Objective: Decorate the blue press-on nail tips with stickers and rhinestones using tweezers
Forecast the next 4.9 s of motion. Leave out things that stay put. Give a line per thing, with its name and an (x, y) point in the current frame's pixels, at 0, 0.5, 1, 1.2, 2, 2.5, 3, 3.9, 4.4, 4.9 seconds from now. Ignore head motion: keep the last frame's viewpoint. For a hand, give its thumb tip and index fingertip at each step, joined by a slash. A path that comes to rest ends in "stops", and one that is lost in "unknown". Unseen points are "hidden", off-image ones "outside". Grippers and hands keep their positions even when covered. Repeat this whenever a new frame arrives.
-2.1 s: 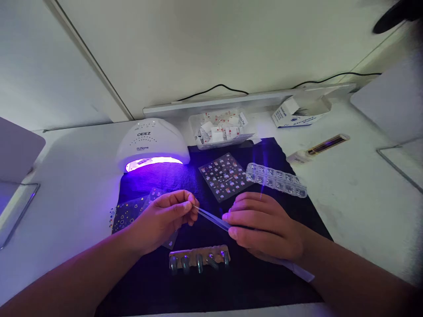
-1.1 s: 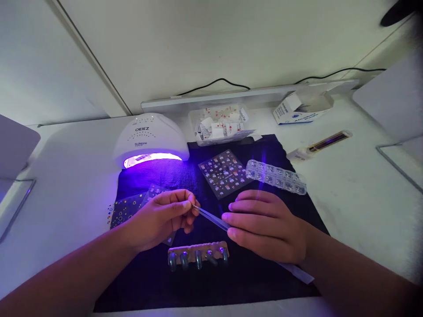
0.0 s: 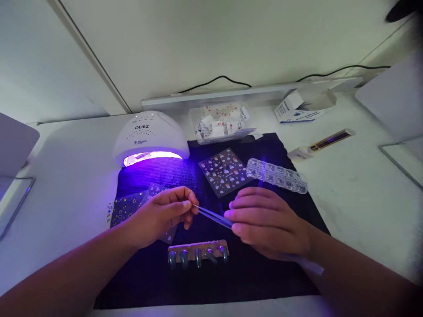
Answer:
blue tweezers: (258, 239) (259, 202) (259, 193) (262, 188) (262, 193) (247, 212) (244, 216) (244, 221) stops
tiny nail decoration: (194, 205) (203, 208) (204, 210) (203, 212) (202, 213) stops
left hand: (194, 202)/(192, 204) (194, 212)/(201, 211) (200, 208)/(198, 210) (202, 211)/(203, 209) (200, 213)/(202, 215) (185, 198)/(190, 197) stops
right hand: (241, 230)/(233, 230) (245, 203)/(237, 206) (246, 194)/(239, 194) (250, 188)/(243, 188) (249, 195)/(242, 194) (234, 215)/(229, 218) (230, 219)/(225, 220) (229, 223)/(224, 224) (232, 222)/(227, 224) (233, 223)/(228, 225)

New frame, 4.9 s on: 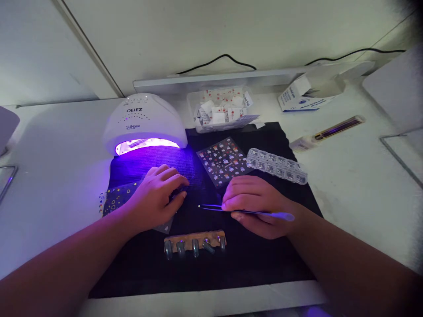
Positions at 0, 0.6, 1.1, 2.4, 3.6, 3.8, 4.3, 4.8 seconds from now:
blue tweezers: (247, 211) (250, 210) (245, 211) (255, 234) (256, 235) (255, 237) (255, 239) (256, 242)
tiny nail decoration: (199, 206) (199, 206) (199, 206) (196, 248) (198, 251) hidden hidden hidden
left hand: (183, 191)/(187, 188) (184, 191)/(187, 188) (184, 192)/(187, 188) (163, 255)/(173, 253) (185, 261)/(196, 259) (186, 262)/(198, 257) (187, 261)/(198, 256) (187, 260)/(201, 256)
right hand: (232, 214)/(227, 216) (235, 212)/(228, 214) (230, 214)/(224, 214) (244, 241)/(236, 242) (236, 240)/(232, 250) (235, 242)/(231, 251) (236, 244)/(233, 255) (237, 247)/(232, 256)

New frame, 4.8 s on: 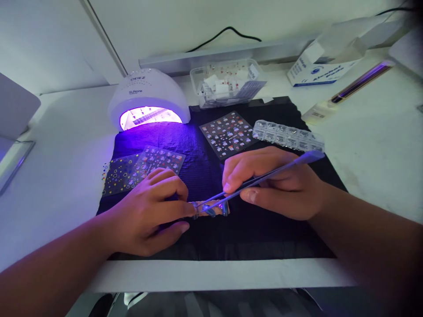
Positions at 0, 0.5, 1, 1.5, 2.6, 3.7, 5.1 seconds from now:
blue tweezers: (258, 180) (265, 153) (265, 151) (264, 143) (259, 147) (263, 143) (264, 143)
left hand: (184, 219)/(199, 214) (184, 218)/(198, 213) (187, 220)/(199, 214) (185, 220)/(195, 215) (186, 220)/(196, 216) (180, 228)/(196, 215) (183, 225)/(197, 216)
right hand: (236, 190)/(231, 200) (251, 159)/(243, 162) (252, 156)/(243, 157) (242, 147)/(237, 146) (241, 149)/(232, 149) (246, 145)/(236, 146) (245, 146)/(238, 146)

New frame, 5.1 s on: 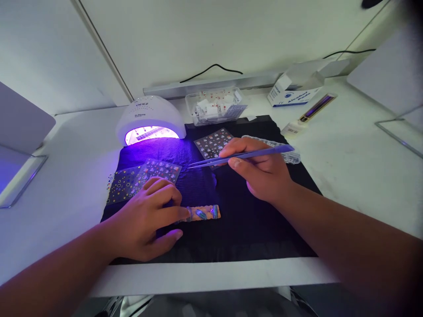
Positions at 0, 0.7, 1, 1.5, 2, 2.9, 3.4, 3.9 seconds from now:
blue tweezers: (241, 157) (244, 152) (245, 151) (247, 147) stops
left hand: (179, 228)/(191, 218) (184, 212)/(188, 218) (184, 213)/(189, 218) (184, 211)/(190, 217) (181, 212)/(191, 215) (178, 217)/(189, 216) (184, 210)/(194, 216) (183, 211)/(191, 217)
right hand: (227, 158)/(221, 159) (228, 155)/(224, 155) (231, 153)/(227, 153) (232, 146)/(233, 147) (233, 146)/(233, 146) (232, 147)/(232, 144) stops

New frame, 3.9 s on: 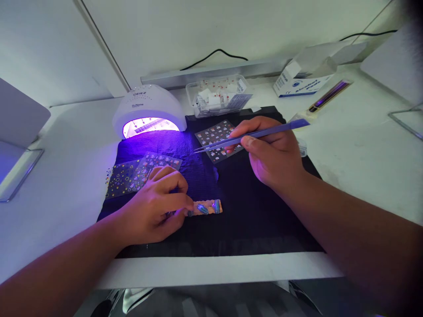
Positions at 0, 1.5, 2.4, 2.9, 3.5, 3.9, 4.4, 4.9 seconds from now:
left hand: (184, 205)/(192, 211) (181, 206)/(188, 213) (179, 208)/(188, 211) (180, 207)/(189, 206) (166, 179)/(169, 173) (146, 156)/(143, 143) (149, 144)/(141, 134) (152, 153)/(147, 137)
right hand: (235, 136)/(233, 136) (237, 135)/(233, 136) (236, 136)/(231, 133) (241, 134)/(236, 131) (241, 133)/(238, 130) (241, 129)/(237, 127) (239, 129)/(234, 130) (236, 132)/(232, 132)

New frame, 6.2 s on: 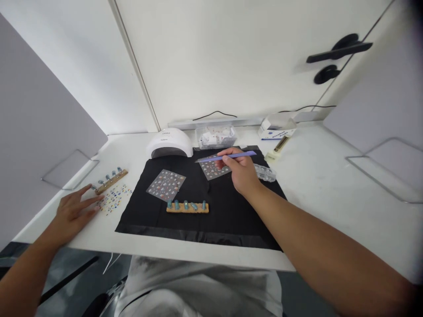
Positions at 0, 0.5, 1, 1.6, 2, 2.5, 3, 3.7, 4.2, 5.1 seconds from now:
blue tweezers: (226, 157) (226, 158) (229, 157) (238, 152) (234, 154) (244, 150) (265, 142) (284, 138) (286, 138) (253, 144)
clear sticker sheet with gold shapes: hidden (104, 214) (96, 234) (177, 162) (187, 176) stops
sticker sheet with pink and white designs: (213, 166) (213, 166) (213, 166) (213, 166) (213, 166) (213, 166) (219, 167) hidden hidden (201, 168)
long clear rhinestone case: (261, 173) (261, 173) (261, 173) (261, 173) (261, 173) (261, 173) (261, 173) (261, 173) (246, 167) (187, 175)
right hand: (220, 156)/(219, 157) (220, 158)/(218, 157) (222, 157)/(221, 155) (233, 150)/(231, 148) (229, 151)/(228, 149) (231, 147)/(236, 146) (255, 136)/(254, 136) (278, 128)/(272, 132) (282, 127)/(276, 131) (245, 139)/(244, 142)

